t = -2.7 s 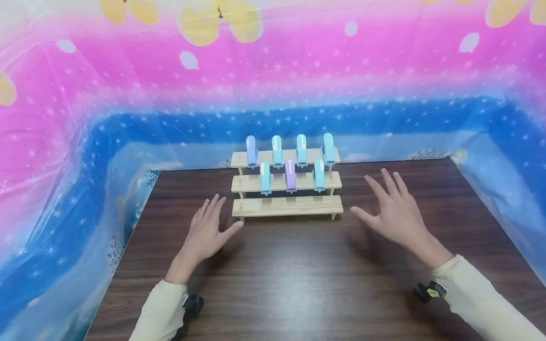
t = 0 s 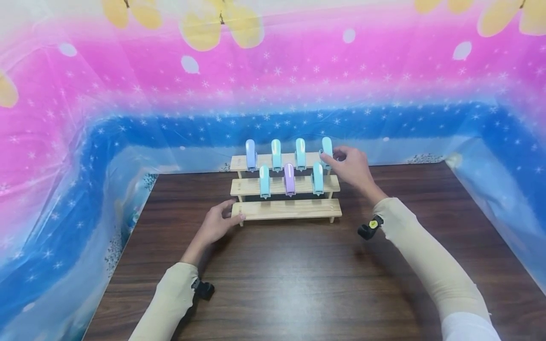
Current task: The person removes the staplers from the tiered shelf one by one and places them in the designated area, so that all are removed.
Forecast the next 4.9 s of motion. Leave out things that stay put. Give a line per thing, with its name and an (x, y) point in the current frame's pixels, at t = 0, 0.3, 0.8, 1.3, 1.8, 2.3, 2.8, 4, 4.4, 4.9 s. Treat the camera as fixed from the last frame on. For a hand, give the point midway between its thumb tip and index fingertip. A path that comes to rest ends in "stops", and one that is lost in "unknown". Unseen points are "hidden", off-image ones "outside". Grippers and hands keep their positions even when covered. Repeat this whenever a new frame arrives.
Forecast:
light blue mini stapler: (328, 152) (327, 151) (334, 150) (357, 158) (361, 172) (358, 185) (355, 192) (353, 198) stops
right hand: (318, 154) (317, 156) (325, 154) (347, 160) (352, 172) (350, 185) (348, 192) (355, 169) (347, 158) (323, 151)

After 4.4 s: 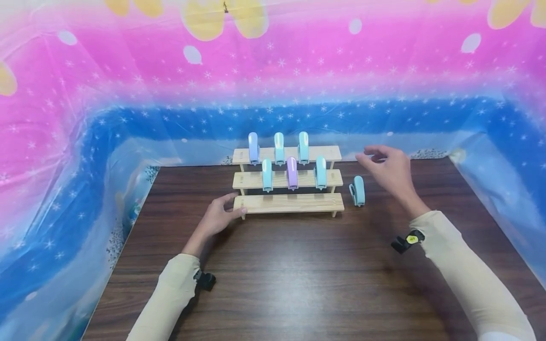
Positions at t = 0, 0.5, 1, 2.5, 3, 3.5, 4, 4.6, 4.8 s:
light blue mini stapler: (304, 147) (304, 147) (304, 147) (305, 147) (311, 139) (327, 137) (351, 144) (374, 159) (377, 166)
right hand: (350, 152) (326, 145) (305, 147) (296, 152) (303, 146) (319, 144) (341, 147) (364, 160) (368, 167)

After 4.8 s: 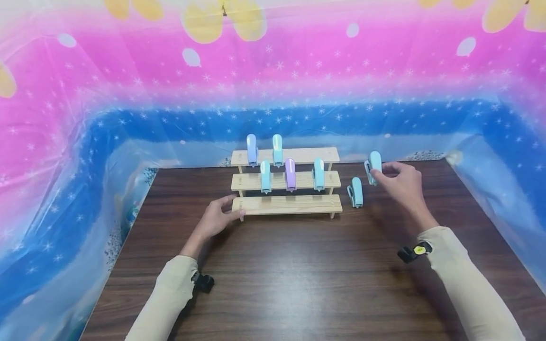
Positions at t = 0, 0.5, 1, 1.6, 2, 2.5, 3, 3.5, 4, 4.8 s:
light blue mini stapler: (375, 168) (375, 182) (372, 189) (371, 191) (372, 192) (368, 189) stops
right hand: (366, 169) (366, 183) (364, 189) (364, 190) (367, 188) (370, 177) (357, 164) (338, 154) (316, 148) (285, 144)

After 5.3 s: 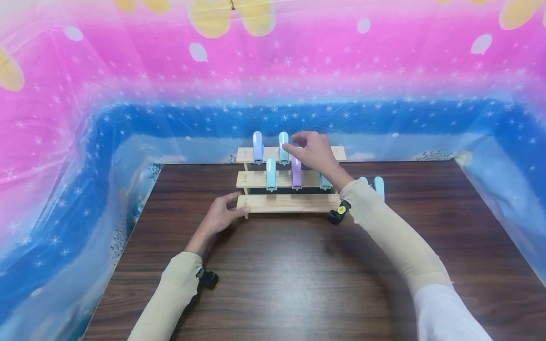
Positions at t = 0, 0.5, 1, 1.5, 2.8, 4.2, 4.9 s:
light blue mini stapler: (284, 147) (283, 147) (283, 147) (283, 147) (304, 129) (370, 137) (385, 153)
right hand: (281, 144) (277, 148) (276, 151) (277, 151) (296, 133) (359, 139) (377, 153)

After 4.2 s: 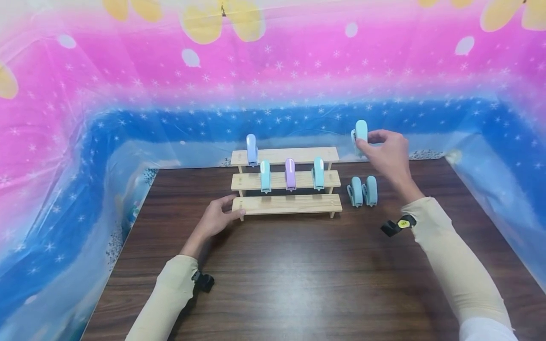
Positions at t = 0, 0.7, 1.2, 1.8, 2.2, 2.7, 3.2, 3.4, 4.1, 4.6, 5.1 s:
light blue mini stapler: (361, 137) (377, 153) (385, 164) (387, 178) (387, 186) (385, 189) stops
right hand: (351, 140) (368, 153) (376, 163) (378, 176) (378, 183) (377, 187) (377, 187) (378, 187) (376, 170) (359, 159) (340, 153)

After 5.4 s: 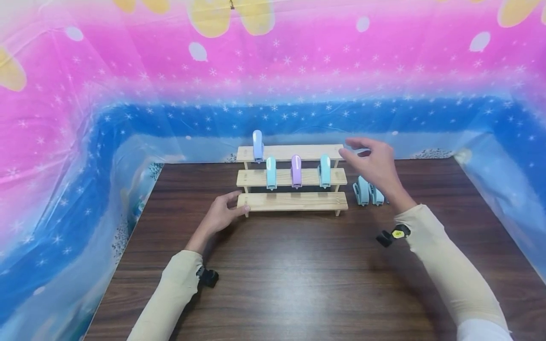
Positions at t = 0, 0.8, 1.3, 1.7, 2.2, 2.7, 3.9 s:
right hand: (334, 147) (290, 143) (270, 141) (259, 141) (253, 144) stops

